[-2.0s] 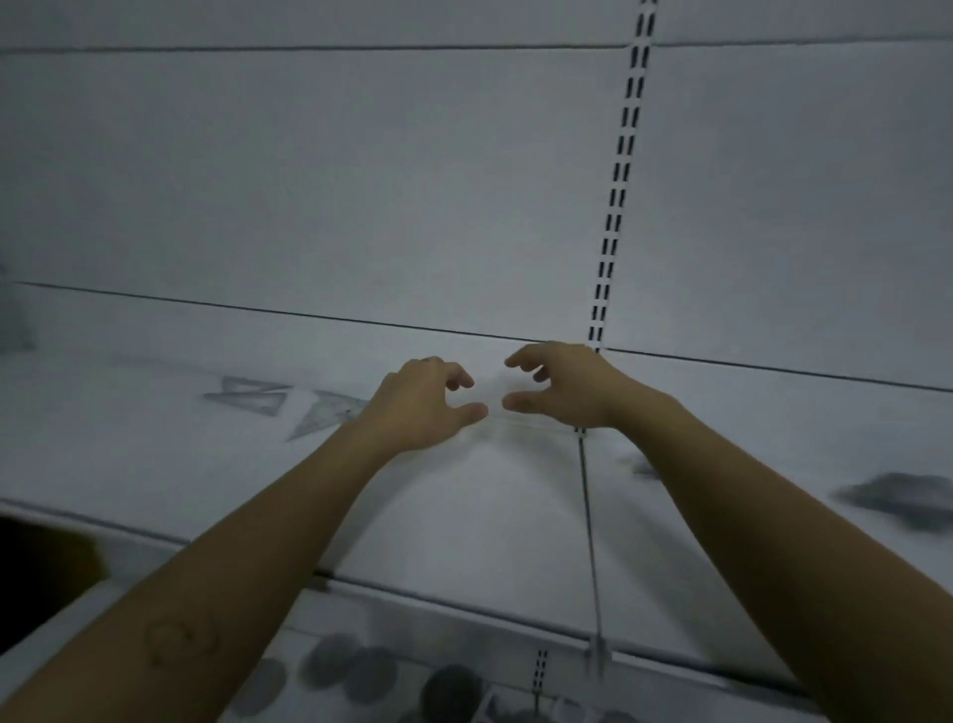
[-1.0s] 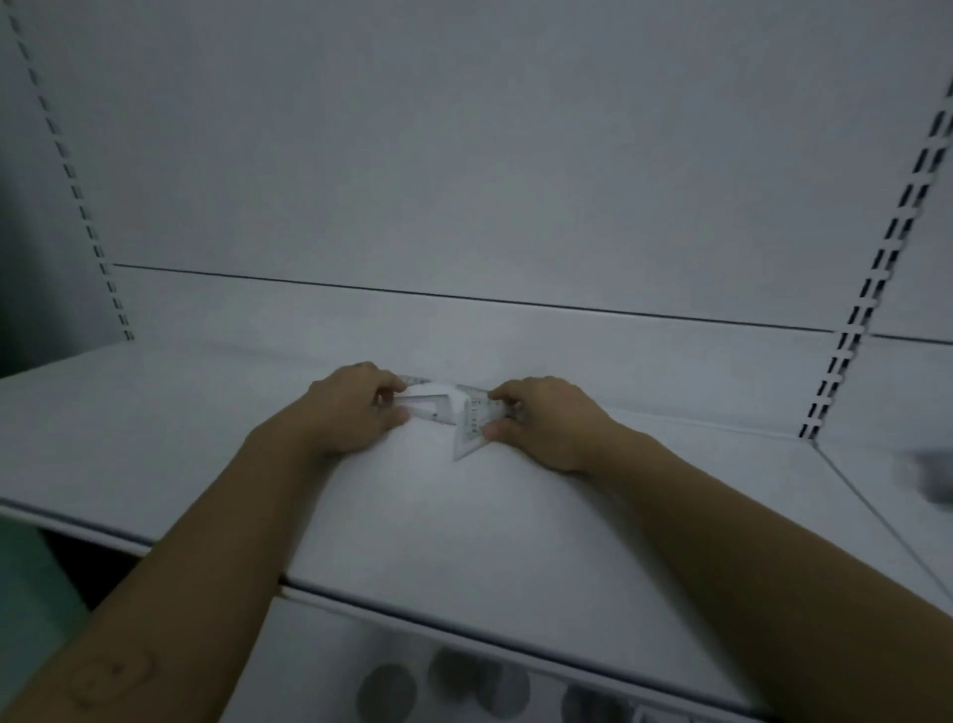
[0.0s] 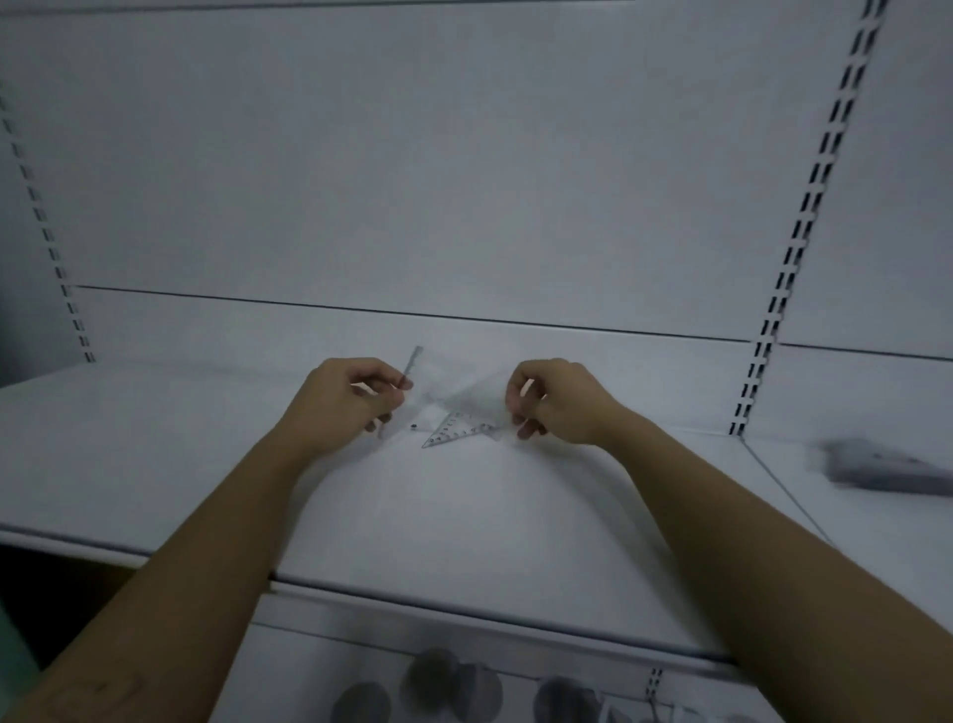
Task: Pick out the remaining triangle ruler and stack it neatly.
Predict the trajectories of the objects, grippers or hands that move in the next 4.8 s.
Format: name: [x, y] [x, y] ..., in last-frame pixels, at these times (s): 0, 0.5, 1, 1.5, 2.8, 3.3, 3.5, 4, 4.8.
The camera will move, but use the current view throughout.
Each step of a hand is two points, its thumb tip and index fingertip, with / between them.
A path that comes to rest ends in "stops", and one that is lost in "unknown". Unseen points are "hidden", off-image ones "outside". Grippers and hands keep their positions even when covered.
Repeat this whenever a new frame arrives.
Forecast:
clear triangle ruler: [412, 388] [565, 377] [926, 403] outside hidden hidden hidden hidden hidden
clear triangle ruler: [488, 400] [654, 395] [919, 442] outside hidden hidden hidden hidden hidden
clear triangle ruler: [414, 425] [414, 425] [414, 425] [414, 425] [414, 425] [414, 425] [414, 425] [403, 417] [433, 397]
black-numbered triangle ruler: [462, 429] [462, 429] [462, 429] [462, 429] [462, 429] [462, 429] [458, 429] [448, 427] [487, 414]
left hand: [400, 397]/[407, 389] [540, 382]/[546, 375] [815, 402]/[832, 398] outside outside [679, 419]/[642, 393] [544, 423]/[520, 397] [393, 422]/[388, 399] [413, 408]/[423, 412]
right hand: [524, 404]/[515, 409] [692, 396]/[679, 391] [930, 430]/[919, 424] outside outside [727, 421]/[706, 372] [585, 443]/[574, 402] [461, 428]/[469, 407] [515, 418]/[506, 408]

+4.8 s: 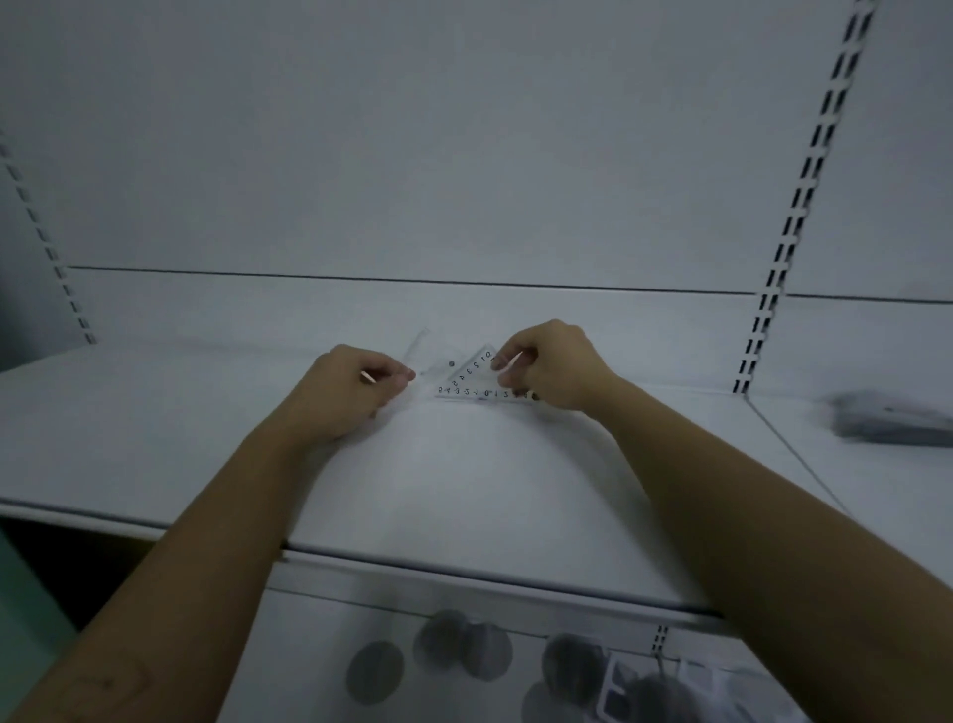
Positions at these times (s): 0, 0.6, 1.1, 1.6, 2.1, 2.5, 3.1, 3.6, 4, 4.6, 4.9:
clear triangle ruler: [420, 362] [645, 346] [848, 364] outside outside hidden hidden hidden hidden hidden hidden
black-numbered triangle ruler: [482, 380] [734, 358] [865, 394] hidden hidden hidden hidden hidden hidden hidden hidden
black-numbered triangle ruler: [368, 366] [368, 366] [368, 366] [368, 366] [368, 366] [368, 366] [368, 366] [368, 366] [385, 372] [397, 396] [386, 400]
clear triangle ruler: hidden hidden hidden hidden hidden hidden [453, 377] [453, 377] [458, 388] [479, 386] [476, 387]
left hand: [403, 375]/[413, 378] [623, 356]/[639, 346] [837, 360]/[837, 349] outside outside outside [639, 362]/[594, 325] [385, 377]/[369, 351] [372, 371]/[379, 369] [404, 409]/[385, 383] [407, 412]/[368, 396]
right hand: [509, 382]/[499, 372] [790, 363]/[774, 352] outside/[951, 387] outside outside outside [676, 352]/[659, 300] [459, 397]/[467, 367] [476, 397]/[475, 378] [491, 411]/[489, 361] [489, 409]/[486, 365]

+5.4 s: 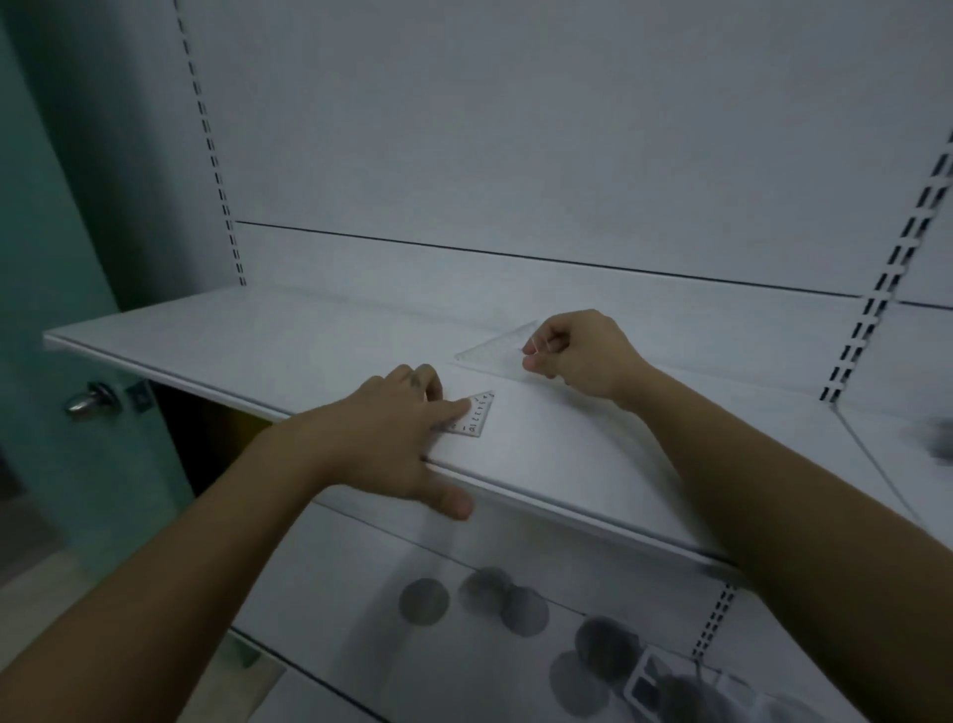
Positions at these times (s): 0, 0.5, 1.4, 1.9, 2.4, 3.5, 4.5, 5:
black-numbered triangle ruler: [469, 416] [510, 380] outside outside hidden hidden hidden hidden
clear triangle ruler: [503, 353] [539, 330] outside outside outside hidden hidden hidden
clear triangle ruler: hidden [568, 372] [568, 372] [568, 372] [568, 372] [568, 372] [593, 335] [904, 333]
left hand: [475, 502]/[472, 395] [486, 393]/[491, 370] outside outside outside [540, 372]/[544, 347] [559, 341]/[565, 342] [847, 357]/[853, 346]
right hand: [524, 364]/[530, 357] [562, 334]/[566, 330] outside outside outside [579, 373]/[592, 344] [620, 344]/[622, 348] outside

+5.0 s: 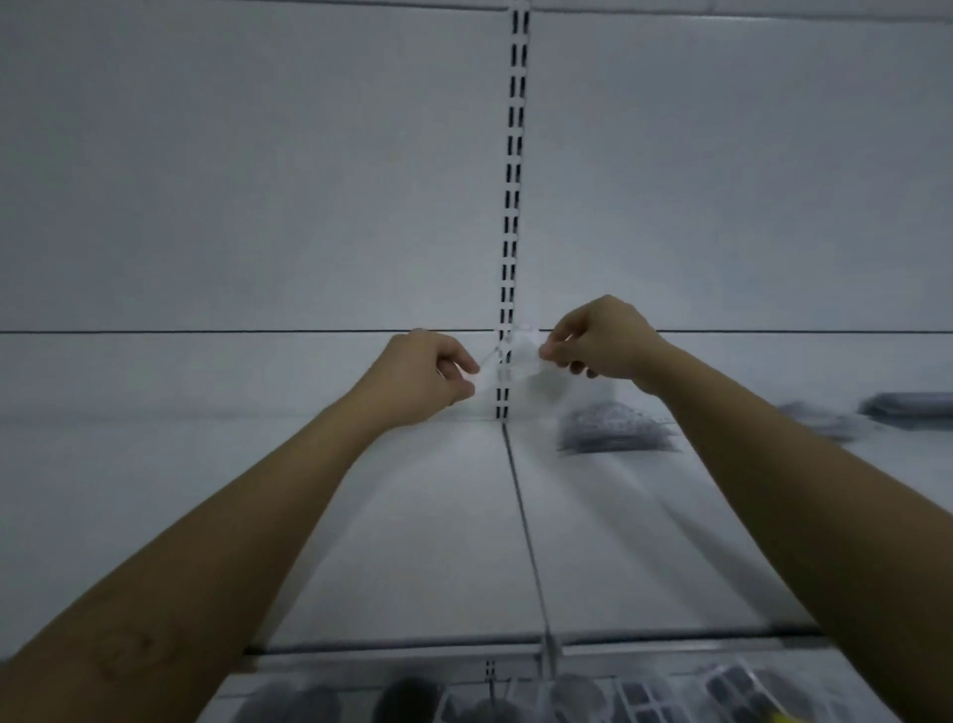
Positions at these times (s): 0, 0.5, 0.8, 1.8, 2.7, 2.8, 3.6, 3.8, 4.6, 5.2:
clear triangle ruler: [514, 358] [783, 393] [786, 414] hidden hidden hidden hidden hidden hidden hidden
stack of black-numbered triangle rulers: [615, 429] [615, 429] [615, 429] [623, 424] [611, 424] [612, 424] [606, 424] [606, 420] [600, 429] [613, 399]
left hand: [474, 387]/[476, 377] [749, 399]/[727, 378] [779, 413]/[753, 392] [620, 449]/[573, 391] [599, 442]/[588, 408] [598, 442]/[588, 407] [591, 446]/[578, 428] [590, 447]/[580, 422] [601, 478]/[586, 427] [589, 473]/[579, 428]
right hand: [539, 350]/[548, 354] [838, 367]/[841, 377] [837, 398]/[845, 403] [645, 450]/[652, 410] [625, 452]/[612, 397] [626, 451]/[614, 405] [616, 461]/[618, 444] [617, 457]/[614, 439] [611, 470]/[599, 450] [626, 440]/[620, 428]

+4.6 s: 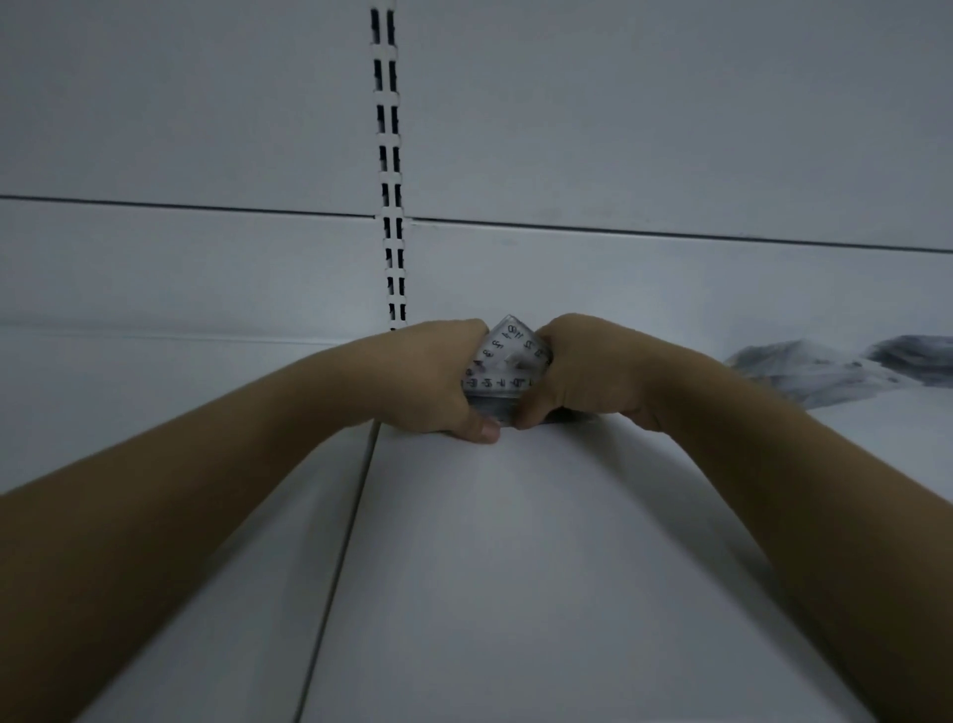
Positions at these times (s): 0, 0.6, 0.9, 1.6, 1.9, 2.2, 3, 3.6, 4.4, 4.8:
stack of black-numbered triangle rulers: [508, 370] [532, 327] [461, 348] [438, 379] [459, 318] [472, 348] [506, 335] [504, 341] [492, 349] [490, 359]
black-numbered triangle ruler: hidden [494, 414] [498, 528] [429, 693] [352, 526] [390, 428] hidden hidden hidden hidden
left hand: [500, 436]/[495, 364] [474, 433]/[476, 366] outside/[471, 527] outside/[399, 655] [430, 509]/[396, 454] [437, 390]/[430, 369] [511, 368]/[499, 337] [504, 358]/[488, 339] [467, 356]/[457, 362] [458, 389]/[444, 347]
right hand: [516, 425]/[510, 395] [545, 384]/[544, 366] [485, 413]/[481, 385] [468, 440]/[465, 424] [469, 393]/[448, 358] [502, 432]/[453, 383] [512, 369]/[511, 303] [509, 371]/[517, 345] [517, 346]/[520, 363] [513, 393]/[530, 335]

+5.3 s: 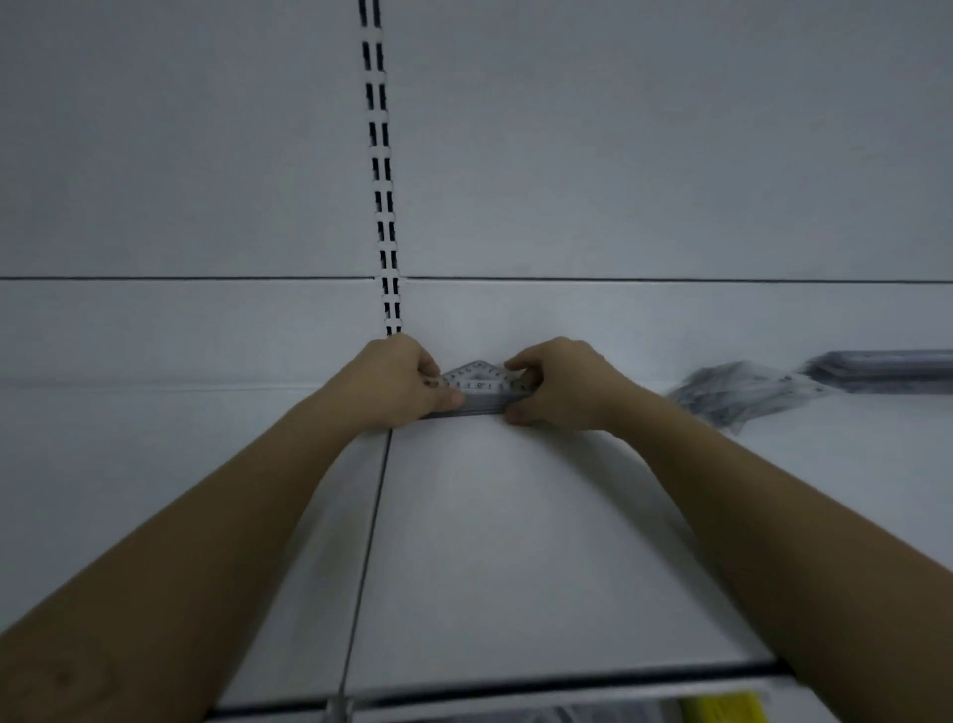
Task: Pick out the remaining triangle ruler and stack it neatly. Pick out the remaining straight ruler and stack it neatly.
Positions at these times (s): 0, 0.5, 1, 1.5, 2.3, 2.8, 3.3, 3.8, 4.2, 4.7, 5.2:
stack of black-numbered triangle rulers: [478, 388] [458, 391] stops
stack of long clear triangle rulers: [742, 392] [742, 392] [749, 391] [778, 386] [716, 389] [707, 388] [708, 379] [686, 385] [671, 383] [679, 383] [688, 384]
left hand: [466, 399]/[436, 369] [737, 382]/[658, 367] [758, 426]/[715, 397] [753, 425]/[721, 373] [715, 417]/[677, 381] [692, 408]/[661, 352] [706, 418]/[663, 375] [652, 400]/[623, 377] [635, 402]/[617, 365] [654, 410]/[618, 362] [902, 342]/[797, 342]
right hand: [501, 417]/[505, 361] [795, 340]/[786, 349] [750, 369]/[758, 369] [769, 383]/[760, 385] [719, 415]/[691, 369] [710, 413]/[693, 391] [721, 389]/[714, 390] [690, 365]/[697, 377] [690, 406]/[687, 358] [698, 410]/[699, 371] outside

